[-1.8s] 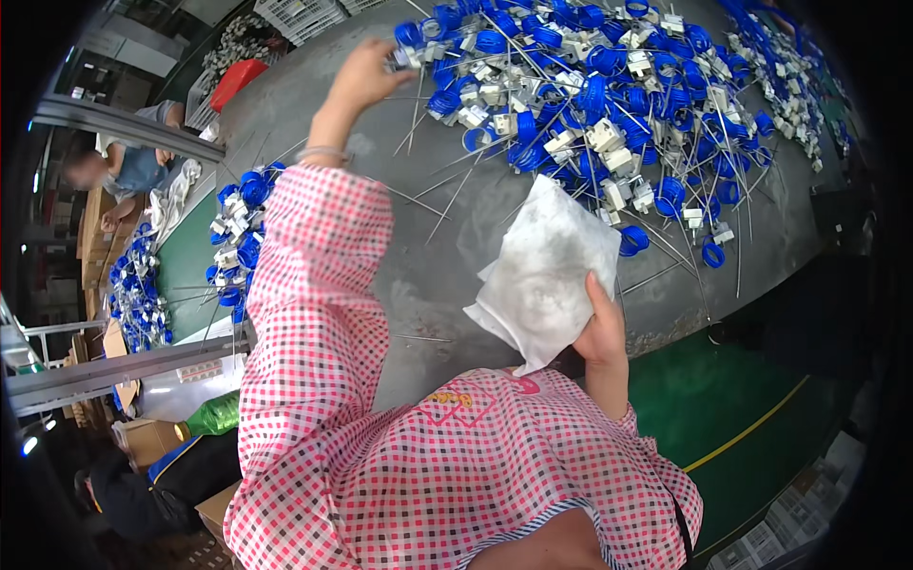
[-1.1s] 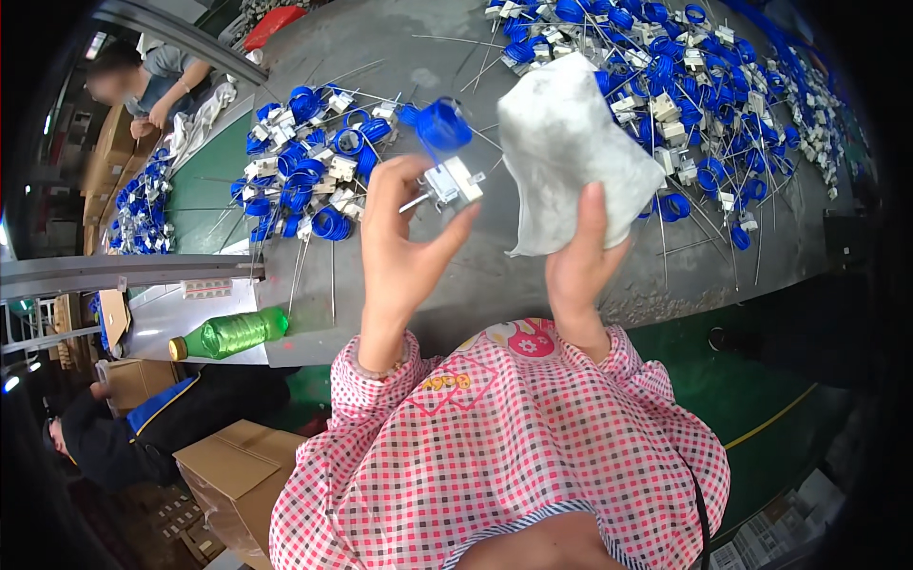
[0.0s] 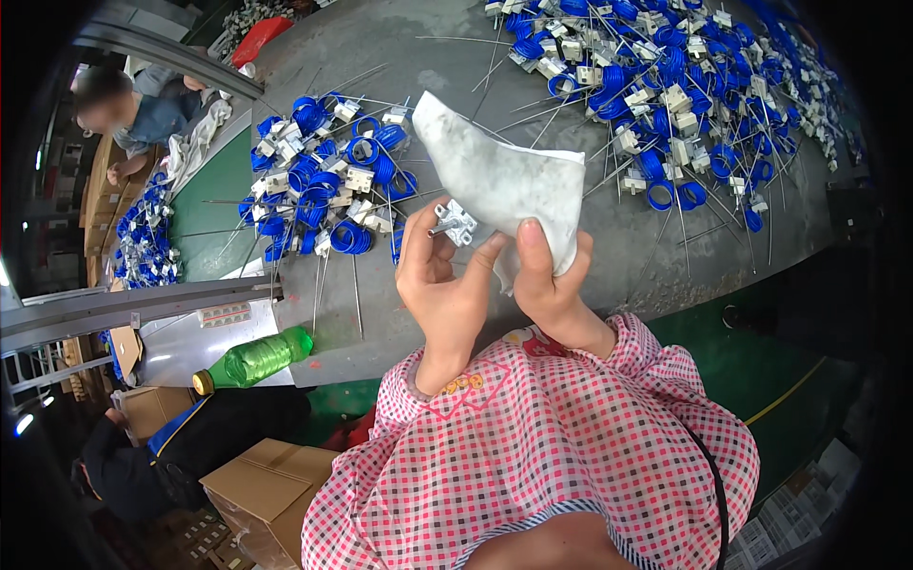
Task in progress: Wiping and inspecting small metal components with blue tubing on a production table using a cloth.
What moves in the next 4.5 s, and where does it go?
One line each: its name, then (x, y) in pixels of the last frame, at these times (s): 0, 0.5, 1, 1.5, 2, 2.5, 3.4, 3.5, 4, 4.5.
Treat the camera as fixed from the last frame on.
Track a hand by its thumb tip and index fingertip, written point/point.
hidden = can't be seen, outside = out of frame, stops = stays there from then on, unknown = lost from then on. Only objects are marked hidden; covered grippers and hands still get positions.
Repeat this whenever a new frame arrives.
stained white wiping cloth: (511, 180) (582, 182) (522, 188) (561, 209) (616, 193) (611, 194) (501, 215) (513, 215) (516, 183) (536, 242)
metal component with blue coiled tubing: (456, 222) (444, 207) (451, 229) (434, 205) (425, 212) (466, 209) (447, 237) (442, 226) (472, 229) (395, 196)
left hand: (495, 238)/(451, 199) (474, 232)/(427, 181) (492, 245)/(436, 195) (459, 231)/(411, 180) (443, 232)/(409, 177) (474, 239)/(445, 183) (475, 235)/(427, 200) (462, 228)/(413, 197) (491, 242)/(442, 211) (413, 219)/(355, 180)
right hand: (523, 234)/(524, 223) (665, 178)/(634, 144) (524, 253)/(533, 227) (614, 232)/(593, 195) (693, 206)/(664, 168) (676, 219)/(651, 175) (499, 269)/(505, 244) (518, 269)/(519, 245) (510, 240)/(518, 216) (575, 258)/(559, 239)

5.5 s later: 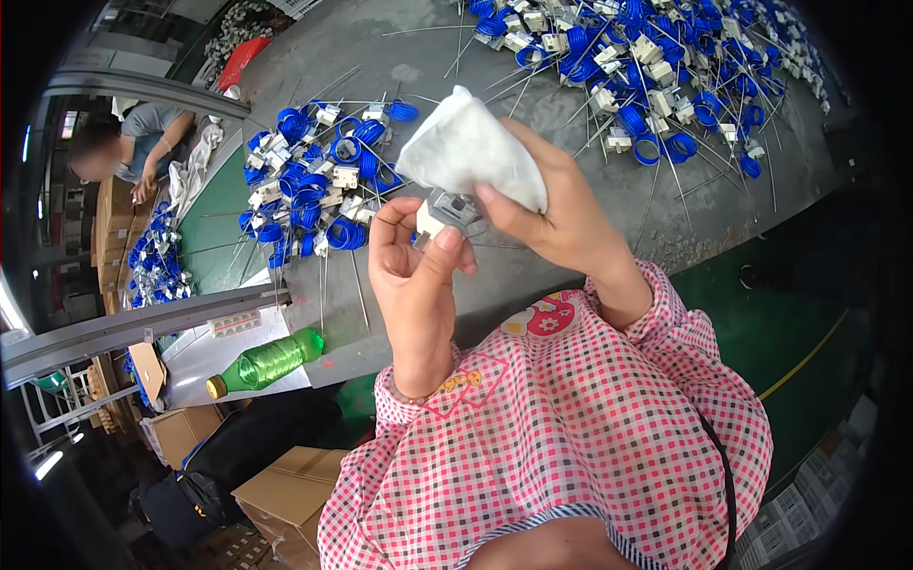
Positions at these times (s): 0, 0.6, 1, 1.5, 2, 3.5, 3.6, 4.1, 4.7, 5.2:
stained white wiping cloth: (471, 148) (478, 155) (475, 152) (475, 150) (496, 157) (489, 160) (489, 160) (500, 161) (504, 169) (506, 173)
left hand: (448, 231)/(419, 201) (460, 237)/(425, 208) (456, 234)/(423, 203) (452, 230)/(421, 200) (449, 232)/(421, 204) (452, 232)/(423, 203) (453, 233)/(424, 204) (456, 237)/(428, 205) (449, 240)/(425, 187) (435, 237)/(422, 182)
right hand: (485, 199)/(473, 146) (493, 184)/(485, 158) (490, 189)/(480, 156) (489, 182)/(476, 161) (503, 163)/(495, 154) (497, 184)/(492, 168) (501, 179)/(494, 166) (514, 158)/(497, 154) (515, 166)/(487, 149) (512, 184)/(491, 170)

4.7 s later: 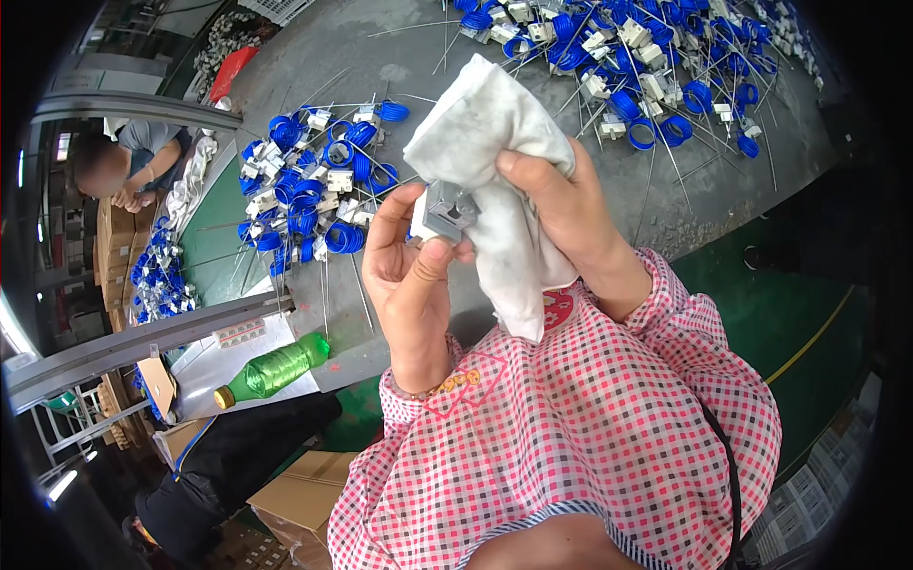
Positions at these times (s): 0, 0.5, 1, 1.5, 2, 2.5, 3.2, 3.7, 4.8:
stained white wiping cloth: (494, 164) (496, 168) (489, 171) (486, 171) (605, 145) (684, 141) (700, 137) (693, 125) (484, 211)
metal component with blue coiled tubing: (444, 212) (438, 216) (434, 217) (430, 215) (204, 210) hidden hidden hidden hidden
metal component with blue coiled tubing: hidden hidden hidden hidden (473, 31) (473, 31) (461, 28) (431, 55) hidden
left hand: (443, 239)/(417, 187) (429, 237)/(414, 182) (425, 234)/(410, 183) (418, 232)/(406, 179) (223, 212)/(195, 216) (380, 90)/(365, 81) (468, 44)/(445, 17) (429, 93)/(391, 50) (463, 205)/(422, 178)
right hand: (505, 160)/(476, 145) (501, 179)/(480, 166) (494, 178)/(467, 150) (485, 194)/(467, 161) (674, 119)/(637, 96) (761, 174)/(738, 129) (761, 172)/(743, 129) (744, 153)/(718, 115) (501, 249)/(500, 184)

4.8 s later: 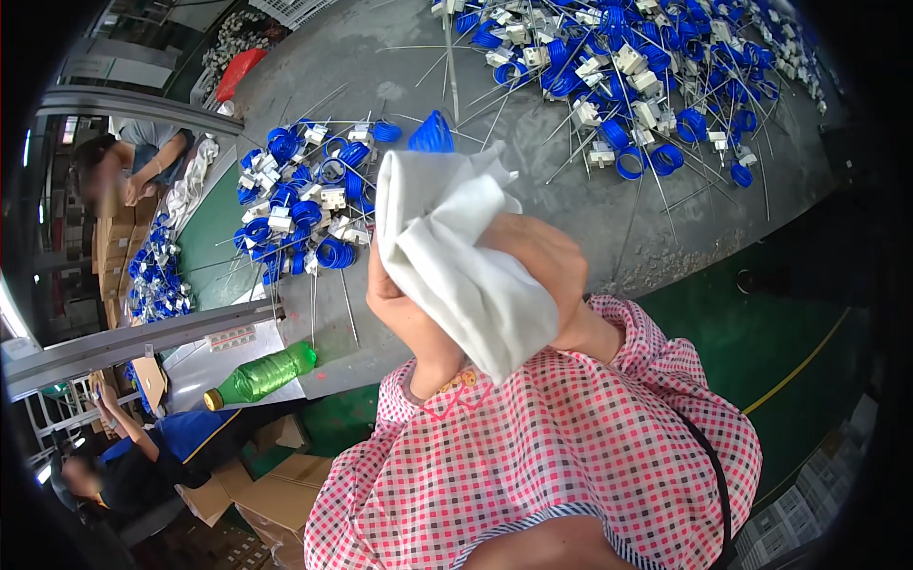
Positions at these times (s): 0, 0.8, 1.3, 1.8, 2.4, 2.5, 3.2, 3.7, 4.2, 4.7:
stained white wiping cloth: (454, 249) (482, 190) (583, 173) (583, 155) (642, 147) (644, 142) (558, 210) (543, 235) (590, 155) (547, 133)
metal component with blue coiled tubing: hidden (432, 220) (428, 197) (465, 213) (443, 209) (447, 209) (422, 206) (427, 202) (424, 197) (472, 205)
left hand: (440, 238)/(403, 209) (473, 242)/(409, 201) (436, 223)/(390, 182) (473, 244)/(416, 192) (433, 235)/(408, 191) (434, 239)/(410, 193) (419, 222)/(398, 188) (430, 219)/(406, 188) (436, 219)/(401, 181) (498, 230)/(435, 177)
right hand: (469, 285)/(470, 224) (490, 244)/(494, 185) (651, 156)/(629, 120) (550, 199)/(568, 163) (655, 147)/(656, 126) (654, 146)/(656, 126) (592, 224)/(597, 175) (564, 220)/(559, 180) (631, 165)/(622, 124) (576, 181)/(576, 132)

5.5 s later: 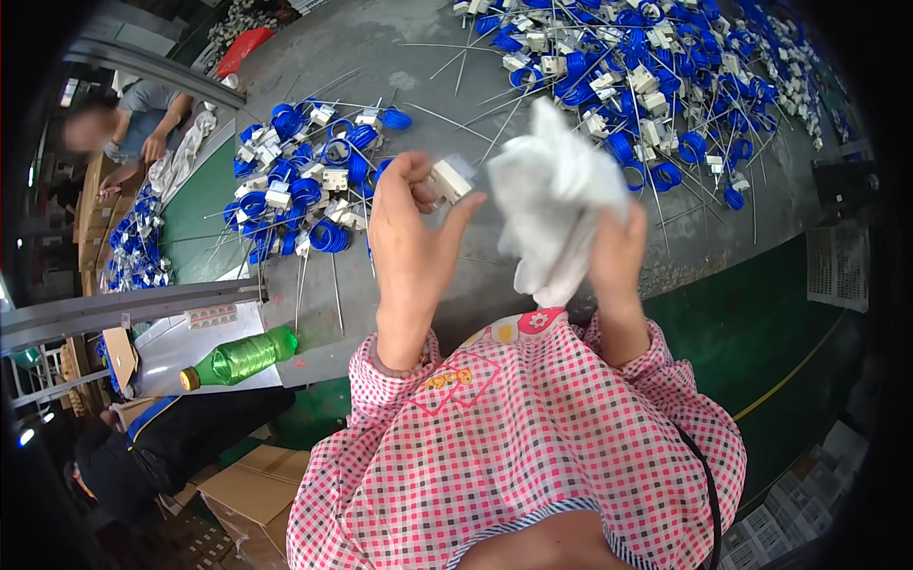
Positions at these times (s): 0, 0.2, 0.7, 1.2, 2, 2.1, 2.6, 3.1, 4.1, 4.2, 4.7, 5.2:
stained white wiping cloth: (553, 197) (589, 170) (539, 148) (517, 162) (528, 193) (557, 190) (538, 192) (523, 183) (500, 180) (498, 179) (492, 173) (486, 173)
metal component with blue coiled tubing: (451, 178) (453, 187) (461, 204) (464, 204) (407, 183) (393, 194) (449, 240) (445, 236) (450, 227) (448, 226) (445, 225) (440, 225)
left hand: (473, 199)/(419, 160) (472, 210)/(412, 175) (485, 222)/(427, 184) (492, 221)/(447, 171) (419, 209)/(375, 169) (411, 216)/(362, 178) (454, 248)/(426, 253) (443, 253)/(425, 214) (454, 251)/(425, 211) (452, 249)/(424, 210) (446, 245)/(420, 208) (433, 238)/(419, 205)
right hand: (589, 199)/(582, 174) (633, 142)/(596, 126) (571, 139)/(548, 126) (569, 127)/(541, 118) (560, 188)/(541, 192) (592, 170)/(567, 177) (594, 170)/(546, 150) (558, 204)/(538, 154) (496, 210)/(489, 170) (499, 208)/(492, 167) (488, 210)/(479, 189) (482, 212)/(473, 194)

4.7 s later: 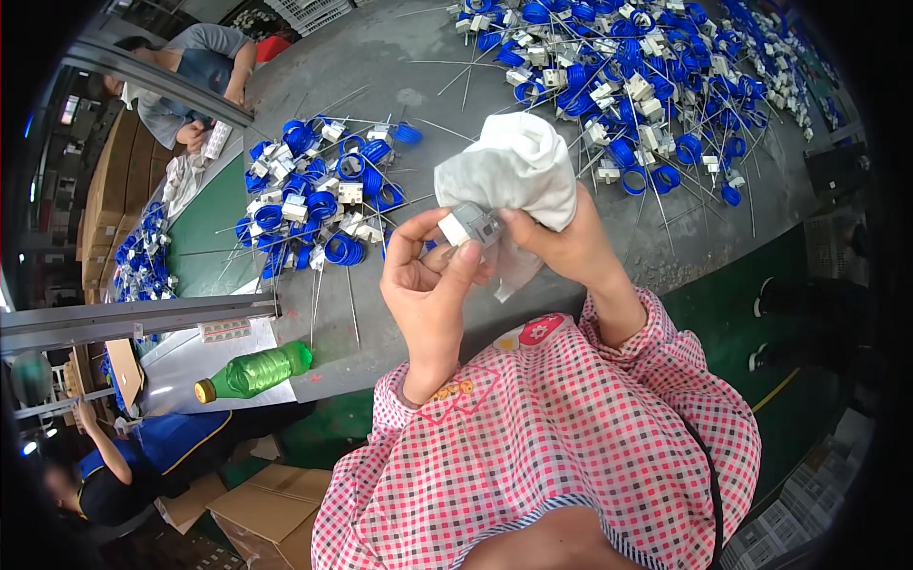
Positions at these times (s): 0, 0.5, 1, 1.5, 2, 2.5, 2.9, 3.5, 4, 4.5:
stained white wiping cloth: (511, 178) (505, 178) (507, 182) (507, 184) (509, 183) (508, 184) (508, 184) (508, 185) (509, 191) (517, 199)
right hand: (509, 212)/(499, 194) (503, 214)/(493, 198) (505, 219)/(494, 198) (507, 219)/(497, 202) (510, 212)/(498, 198) (507, 218)/(500, 203) (509, 219)/(501, 205) (511, 220)/(501, 203) (511, 227)/(503, 212) (517, 242)/(510, 221)

